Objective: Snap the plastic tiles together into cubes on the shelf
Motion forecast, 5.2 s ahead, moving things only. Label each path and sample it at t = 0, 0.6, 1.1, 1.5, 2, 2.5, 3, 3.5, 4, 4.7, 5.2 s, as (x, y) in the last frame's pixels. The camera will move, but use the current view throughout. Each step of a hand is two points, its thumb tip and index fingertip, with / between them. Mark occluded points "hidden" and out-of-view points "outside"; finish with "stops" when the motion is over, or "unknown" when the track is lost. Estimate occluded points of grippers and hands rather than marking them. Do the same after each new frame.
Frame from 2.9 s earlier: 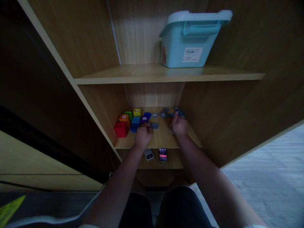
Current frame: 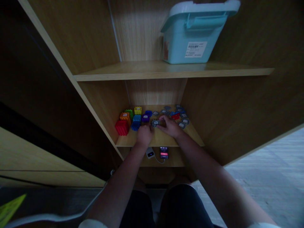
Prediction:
gray plastic tile: (156, 113) (156, 113) (156, 113) (156, 113) (156, 113) (159, 116) (162, 119) (169, 116) (164, 114) (155, 120) (153, 121)
left hand: (151, 127)/(151, 129) (151, 128)/(150, 129) (151, 128)/(150, 129) (151, 128)/(150, 129) (151, 128)/(150, 128) (151, 128)/(150, 129) (151, 128)/(150, 129) (152, 125)/(151, 127) (152, 125)/(151, 127) (152, 122)/(151, 120) (149, 121)/(150, 124)
right hand: (158, 126)/(159, 120) (158, 126)/(158, 121) (158, 126)/(158, 120) (161, 121)/(161, 119) (164, 121)/(158, 114) (164, 121)/(159, 114) (161, 120)/(165, 117) (168, 115)/(166, 112) (163, 117)/(164, 112) (158, 120)/(159, 117) (155, 127)/(155, 118)

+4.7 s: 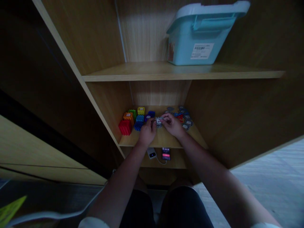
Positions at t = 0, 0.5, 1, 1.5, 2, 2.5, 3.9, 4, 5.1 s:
gray plastic tile: (185, 127) (185, 127) (185, 127) (185, 127) (185, 127) (185, 127) (184, 129) (184, 129) (158, 121)
left hand: (155, 123)/(155, 120) (152, 121)/(154, 124) (150, 123)/(152, 122) (153, 127)/(153, 127) stops
right hand: (161, 120)/(162, 117) (158, 128)/(158, 119) (159, 124)/(159, 120) (160, 125)/(159, 123) (161, 126)/(160, 123) (161, 126)/(160, 123) (184, 132)/(186, 130) (185, 132)/(186, 131) (161, 125)/(163, 119)

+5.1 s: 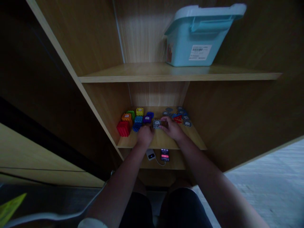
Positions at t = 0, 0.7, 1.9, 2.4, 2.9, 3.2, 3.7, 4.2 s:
gray plastic tile: (188, 123) (188, 123) (184, 119) hidden hidden hidden (166, 125) (164, 125)
right hand: (160, 126)/(161, 120) (160, 126)/(161, 121) (185, 116)/(184, 116) unknown

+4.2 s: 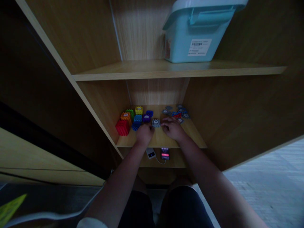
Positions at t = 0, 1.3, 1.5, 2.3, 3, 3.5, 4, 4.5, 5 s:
gray plastic tile: (163, 124) (156, 121) (156, 121) (156, 121) (156, 122) (156, 122) (156, 122) (156, 122) hidden
gray plastic tile: hidden (180, 120) (180, 120) (180, 120) (180, 120) (179, 120) (178, 119) (178, 119) (159, 122)
right hand: (164, 126)/(161, 127) (162, 128)/(160, 119) (162, 128)/(160, 119) (162, 127)/(160, 119) (165, 124)/(162, 119) (175, 121)/(182, 121) (173, 121)/(180, 122) (175, 117)/(178, 116) (161, 126)/(161, 120)

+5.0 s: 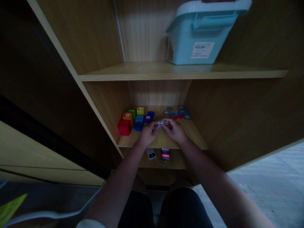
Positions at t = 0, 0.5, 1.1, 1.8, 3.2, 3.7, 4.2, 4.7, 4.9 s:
left hand: (159, 127)/(158, 127) (155, 123)/(156, 127) (153, 127)/(153, 123) stops
right hand: (162, 126)/(162, 121) (159, 129)/(161, 120) (160, 125)/(161, 120) (160, 126)/(160, 121) (181, 122)/(184, 119) (179, 121)/(183, 120) (178, 121)/(183, 120) (179, 121)/(180, 121) (179, 120)/(181, 119)

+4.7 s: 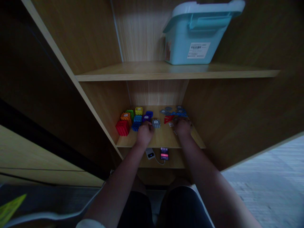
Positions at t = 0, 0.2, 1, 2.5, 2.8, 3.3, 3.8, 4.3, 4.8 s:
right hand: (177, 120)/(179, 121) (177, 120)/(179, 118) (159, 127)/(159, 121) (159, 125)/(160, 118) (159, 125)/(160, 118) (159, 125)/(160, 118) (159, 125)/(159, 118) (167, 117)/(166, 116) (167, 123)/(166, 122)

